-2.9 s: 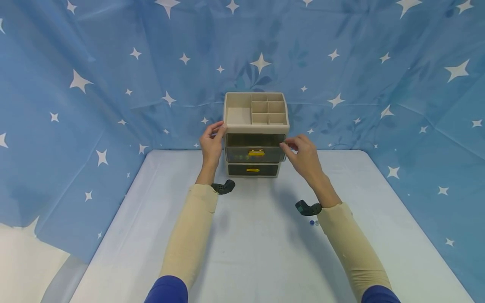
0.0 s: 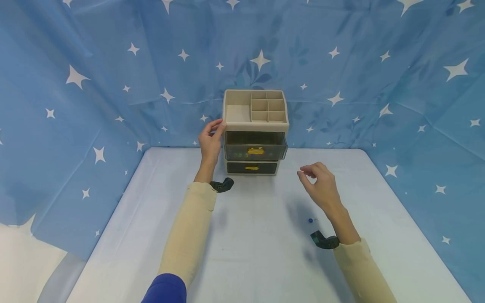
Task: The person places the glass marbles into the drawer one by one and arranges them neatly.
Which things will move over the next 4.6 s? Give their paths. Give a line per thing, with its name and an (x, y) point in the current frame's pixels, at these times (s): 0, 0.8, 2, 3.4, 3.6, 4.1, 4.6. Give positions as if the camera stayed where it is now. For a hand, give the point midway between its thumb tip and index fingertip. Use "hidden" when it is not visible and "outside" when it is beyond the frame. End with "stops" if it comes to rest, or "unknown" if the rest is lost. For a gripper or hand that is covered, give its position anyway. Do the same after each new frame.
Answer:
right hand: (304, 172) (308, 186) (312, 207) (314, 222) (314, 222) (314, 220) (314, 216)

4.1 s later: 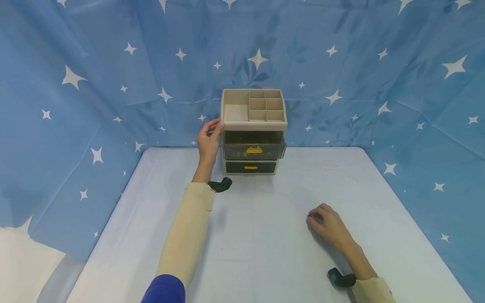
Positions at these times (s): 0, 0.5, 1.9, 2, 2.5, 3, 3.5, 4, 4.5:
blue glass marble: (309, 217) (308, 212) (303, 197) (302, 196) (300, 193) (296, 187) (291, 177) (288, 161) (286, 151)
right hand: (313, 219) (313, 215) (306, 200) (306, 199) (305, 196) (302, 190) (296, 179) (292, 163) (291, 154)

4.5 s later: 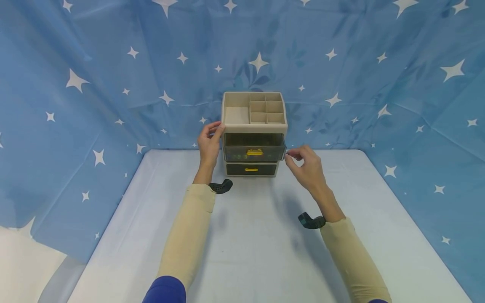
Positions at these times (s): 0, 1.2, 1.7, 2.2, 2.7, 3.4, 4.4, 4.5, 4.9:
blue glass marble: (286, 153) (281, 143) hidden hidden hidden hidden hidden hidden hidden
right hand: (292, 156) (287, 144) (289, 147) (292, 147) (301, 152) (311, 165) (320, 186) (320, 189) (323, 198)

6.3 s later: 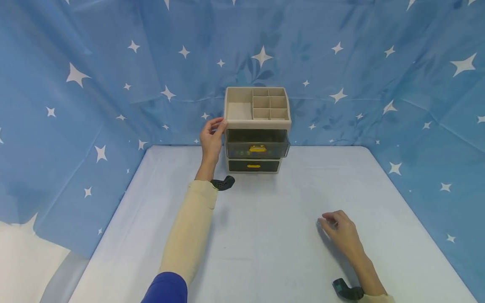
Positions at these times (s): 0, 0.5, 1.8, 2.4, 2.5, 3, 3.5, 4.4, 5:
clear glass marble: (320, 220) (320, 220) (319, 220) (317, 216) (317, 216) (311, 208) (305, 200) (301, 183) (297, 174)
right hand: (327, 220) (325, 223) (324, 223) (322, 220) (322, 218) (316, 211) (310, 203) (306, 186) (301, 177)

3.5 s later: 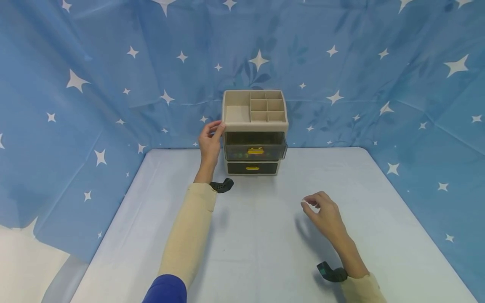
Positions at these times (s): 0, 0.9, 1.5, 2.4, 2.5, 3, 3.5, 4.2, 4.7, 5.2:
clear glass marble: (302, 201) (299, 184) (294, 175) (290, 158) (289, 156) (288, 147) (284, 142) (282, 141) hidden hidden
right hand: (308, 204) (303, 187) (299, 178) (295, 161) (295, 159) (293, 149) (289, 143) stops

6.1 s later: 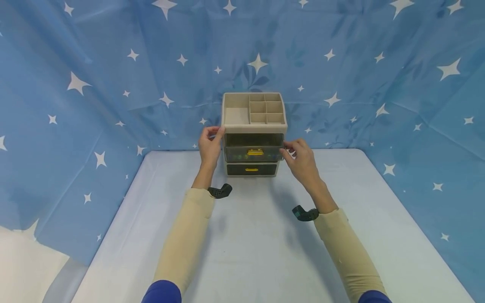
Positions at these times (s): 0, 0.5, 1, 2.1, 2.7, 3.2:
left hand: (224, 128) (226, 136) (231, 147) (231, 142) (231, 140) (230, 138)

